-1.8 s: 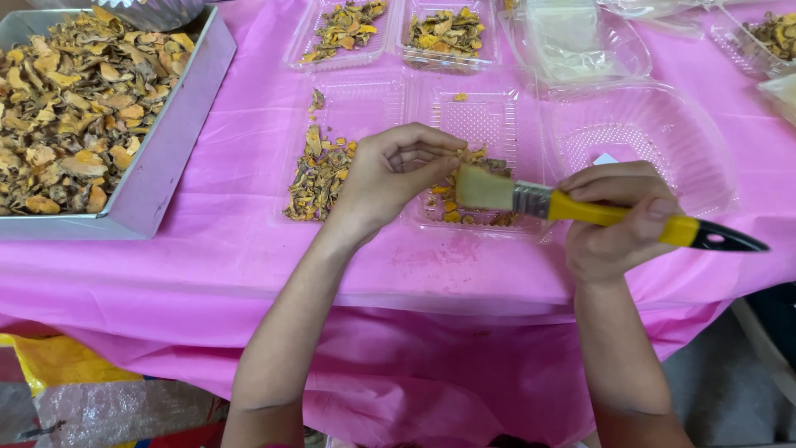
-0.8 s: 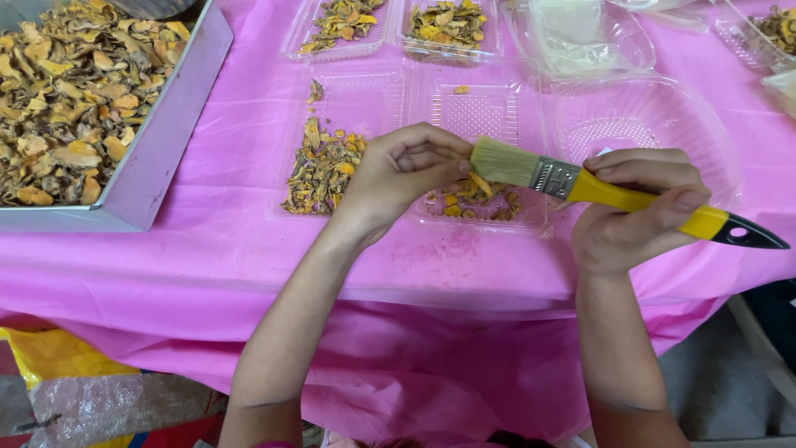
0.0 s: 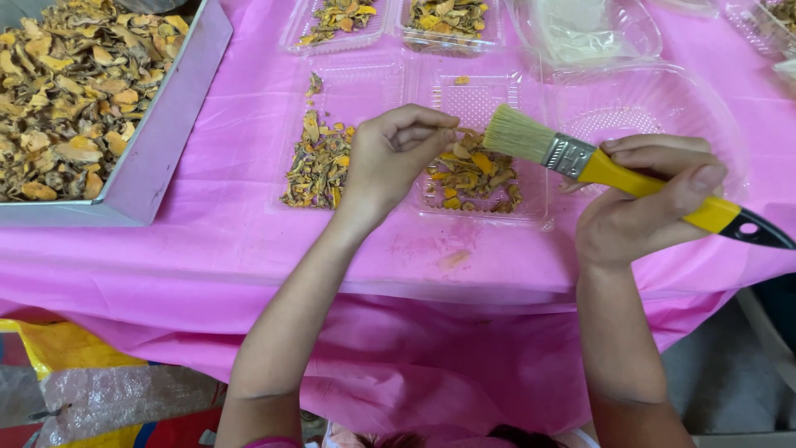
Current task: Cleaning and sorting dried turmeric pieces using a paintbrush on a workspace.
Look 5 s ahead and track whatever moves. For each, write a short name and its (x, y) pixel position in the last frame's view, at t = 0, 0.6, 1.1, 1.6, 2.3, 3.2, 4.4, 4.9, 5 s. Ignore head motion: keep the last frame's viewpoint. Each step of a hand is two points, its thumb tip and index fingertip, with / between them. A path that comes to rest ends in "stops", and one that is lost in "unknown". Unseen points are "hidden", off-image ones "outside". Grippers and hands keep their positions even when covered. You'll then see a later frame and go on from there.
yellow-handled paintbrush: (624, 178) (623, 185) (617, 181) (611, 182) (614, 186) (628, 182) (601, 195) (587, 207) (587, 208)
thin dried turmeric slice: (456, 259) (456, 259) hidden hidden hidden (474, 148) hidden hidden hidden
left hand: (451, 137)/(456, 122) (471, 280)/(483, 288) (465, 381)/(483, 364) (484, 403)/(490, 375) (476, 364)/(477, 361) (465, 163)/(461, 137) (327, 161)/(329, 154) (334, 166)/(345, 158) (327, 164)/(342, 168)
right hand: (715, 175)/(640, 164) (702, 187)/(640, 172) (697, 178)/(635, 169) (693, 177)/(625, 167) (696, 183)/(638, 171) (724, 176)/(647, 165) (680, 180)/(612, 176) (652, 205)/(583, 183) (651, 207)/(580, 186)

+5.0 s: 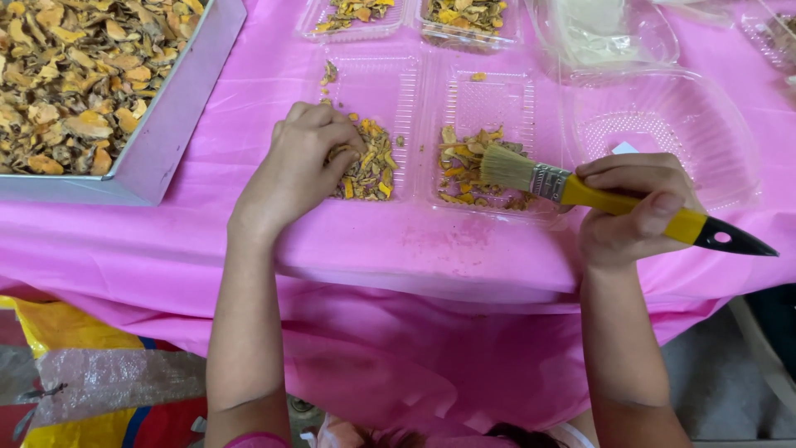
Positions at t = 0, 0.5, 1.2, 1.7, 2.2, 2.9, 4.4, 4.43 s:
yellow-handled paintbrush: (608, 202) (604, 182) (621, 167) (626, 172) (630, 176) (630, 181) (637, 189) (638, 189)
small orange turmeric piece: hidden (421, 133) (482, 138) (484, 136) (496, 137) (490, 130) (488, 157) (489, 157)
left hand: (347, 149)/(361, 154) (420, 140)/(427, 123) (476, 146)/(481, 113) (480, 146)/(486, 123) (487, 152)/(490, 128) (482, 147)/(489, 115) (483, 159)/(506, 145) (483, 160)/(504, 144)
right hand: (676, 201)/(601, 181) (665, 170)/(608, 163) (690, 149)/(634, 146) (699, 158)/(637, 156) (710, 159)/(630, 159) (711, 164)/(628, 164) (739, 179)/(623, 178) (741, 180)/(632, 174)

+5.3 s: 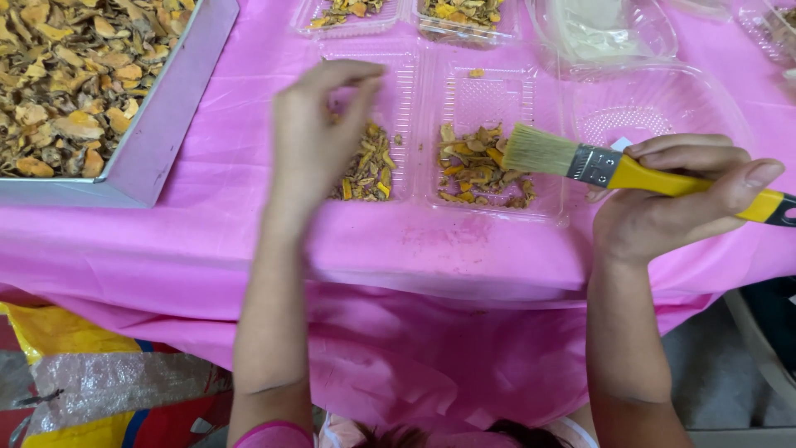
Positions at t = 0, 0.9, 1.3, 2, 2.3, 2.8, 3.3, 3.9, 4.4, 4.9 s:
yellow-handled paintbrush: (658, 180) (644, 184) (642, 184) (640, 185) (632, 181) (632, 171) (625, 178) (636, 168) (637, 170) (635, 179)
small brownish turmeric piece: hidden hidden hidden (392, 149) (431, 139) (486, 130) (485, 128) (489, 131) (485, 127) (489, 135)
left hand: (375, 83)/(385, 71) (371, 183)/(395, 196) (373, 170)/(385, 177) (379, 165)/(378, 171) (426, 148)/(427, 142) (480, 139)/(485, 128) (480, 134)/(486, 123) (482, 146)/(481, 129) (476, 140)/(483, 123) (483, 146)/(490, 133)
right hand: (766, 182)/(667, 166) (750, 181)/(665, 167) (748, 180)/(660, 169) (741, 177)/(652, 170) (725, 163)/(638, 162) (704, 152)/(643, 155) (712, 165)/(631, 162) (710, 162)/(644, 150) (727, 171)/(649, 149) (734, 174)/(639, 166)

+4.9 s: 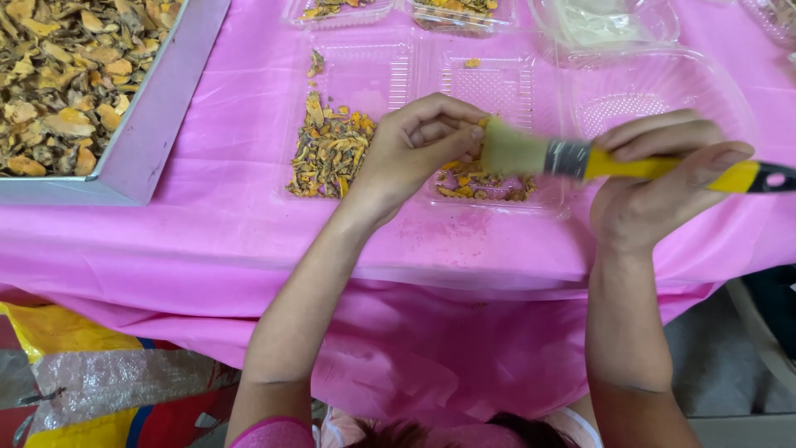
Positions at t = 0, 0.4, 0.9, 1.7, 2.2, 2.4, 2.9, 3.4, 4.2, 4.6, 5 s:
yellow-handled paintbrush: (633, 167) (637, 167) (643, 167) (650, 165) (648, 166) (651, 170) (636, 167) (634, 176) (654, 178) (639, 186) (621, 186)
small brownish turmeric piece: (484, 124) (485, 131) (484, 134) (490, 130) (487, 132) (487, 141) (486, 134) (489, 136) hidden hidden hidden
left hand: (478, 136)/(486, 123) (482, 143)/(496, 120) (482, 147)/(469, 132) (481, 138)/(488, 137) (481, 147)/(481, 141) (483, 152)/(488, 143) (476, 147)/(494, 120) (480, 150)/(494, 124) (476, 128)/(489, 106) (328, 106)/(337, 89) (307, 155)/(309, 134)
right hand: (735, 159)/(638, 154) (741, 166)/(653, 146) (753, 161)/(656, 146) (757, 160)/(675, 150) (753, 162)/(669, 146) (766, 149)/(666, 158) (736, 150)/(641, 150) (738, 159)/(634, 162) (767, 173)/(674, 163) (736, 182)/(658, 165) (715, 175)/(626, 167)

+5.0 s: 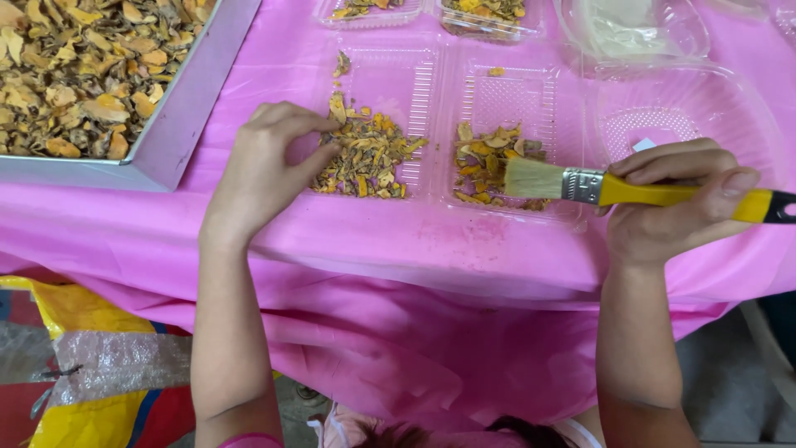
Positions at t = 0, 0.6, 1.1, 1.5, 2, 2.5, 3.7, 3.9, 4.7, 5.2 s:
yellow-handled paintbrush: (645, 194) (633, 188) (628, 197) (637, 194) (651, 179) (653, 171) (658, 158) (675, 163) (733, 169) (746, 168)
elongated dried turmeric piece: (414, 147) (414, 147) (415, 142) (418, 130) (504, 125) (502, 139) (512, 154) (508, 147) hidden hidden
left hand: (337, 149)/(340, 129) (367, 138)/(367, 150) (405, 152)/(408, 144) (409, 135)/(413, 127) (495, 151)/(499, 142) (494, 153)/(500, 144) (501, 168)/(511, 153) (505, 159)/(505, 138) (510, 143)/(507, 112) (509, 147)/(498, 165)
right hand: (742, 186)/(651, 176) (688, 167)/(622, 166) (681, 177)/(618, 179) (718, 173)/(636, 179) (712, 154)/(659, 153) (716, 144)/(659, 152) (723, 114)/(656, 137) (754, 120)/(671, 153) outside/(733, 154) outside/(755, 154)

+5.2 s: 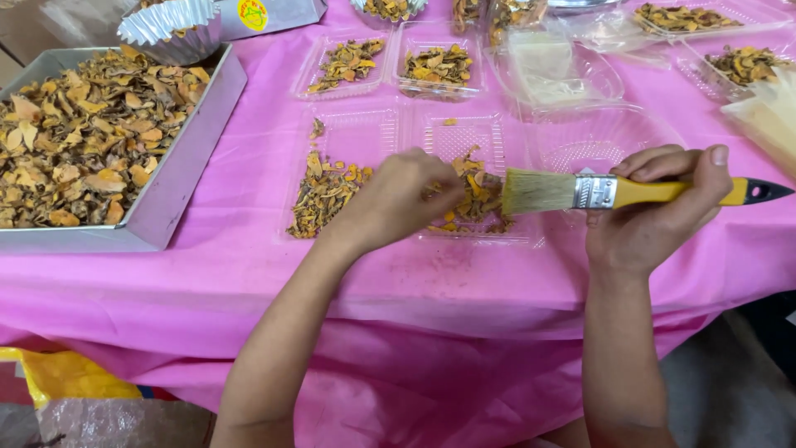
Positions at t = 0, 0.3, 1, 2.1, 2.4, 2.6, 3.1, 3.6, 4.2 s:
yellow-handled paintbrush: (645, 192) (641, 193) (634, 195) (619, 199) (617, 200) (616, 199) (615, 200) (614, 204) (616, 208)
left hand: (455, 190)/(449, 207) (459, 183)/(450, 193) (442, 204)/(453, 214) (340, 201)/(356, 186) (333, 184)/(344, 177) (330, 179)/(339, 172) (312, 178)/(342, 171) (339, 186)/(343, 189) (337, 188)/(343, 182)
right hand: (720, 153)/(650, 179) (715, 156)/(647, 182) (706, 158)/(642, 186) (687, 164)/(626, 193) (684, 165)/(624, 195) (681, 165)/(624, 195) (677, 166)/(624, 197) (677, 171)/(622, 200) (674, 178)/(620, 205)

